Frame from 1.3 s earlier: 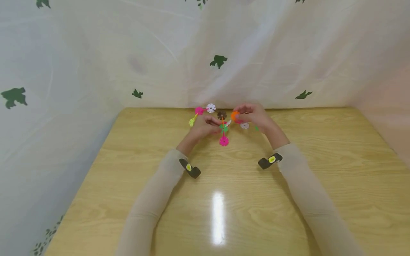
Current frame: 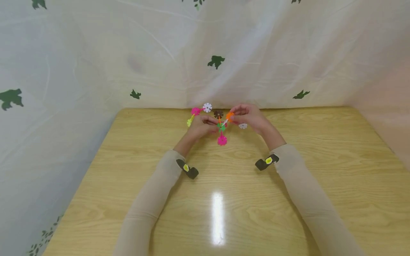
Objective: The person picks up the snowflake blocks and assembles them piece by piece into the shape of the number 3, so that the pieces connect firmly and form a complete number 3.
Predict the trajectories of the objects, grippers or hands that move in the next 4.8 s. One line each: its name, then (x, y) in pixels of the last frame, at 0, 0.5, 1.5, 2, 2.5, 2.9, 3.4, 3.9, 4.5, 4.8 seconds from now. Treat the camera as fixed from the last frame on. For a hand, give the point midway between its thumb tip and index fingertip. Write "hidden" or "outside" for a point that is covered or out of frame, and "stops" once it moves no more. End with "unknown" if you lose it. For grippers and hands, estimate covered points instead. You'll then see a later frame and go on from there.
multicolored snowflake block assembly: (218, 115) (218, 115) (219, 115) (217, 115) (217, 113) (215, 116) (209, 128) (208, 130) stops
orange snowflake block: (229, 117) (229, 117) (229, 118) (227, 113) (227, 112) (225, 114) (219, 122) (218, 124) stops
left hand: (220, 126) (220, 126) (220, 127) (221, 125) (220, 124) (211, 124) (216, 120) (217, 122) stops
right hand: (231, 115) (231, 116) (231, 117) (230, 114) (230, 115) (229, 116) (222, 124) (226, 119) (245, 117) (256, 122)

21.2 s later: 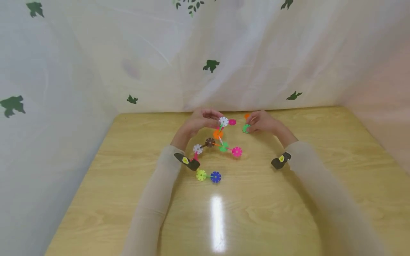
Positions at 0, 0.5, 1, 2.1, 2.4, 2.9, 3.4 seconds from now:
green snowflake block: (246, 129) (232, 118) (230, 118) (230, 120) stops
right hand: (247, 127) (234, 117) (232, 118) (232, 121) stops

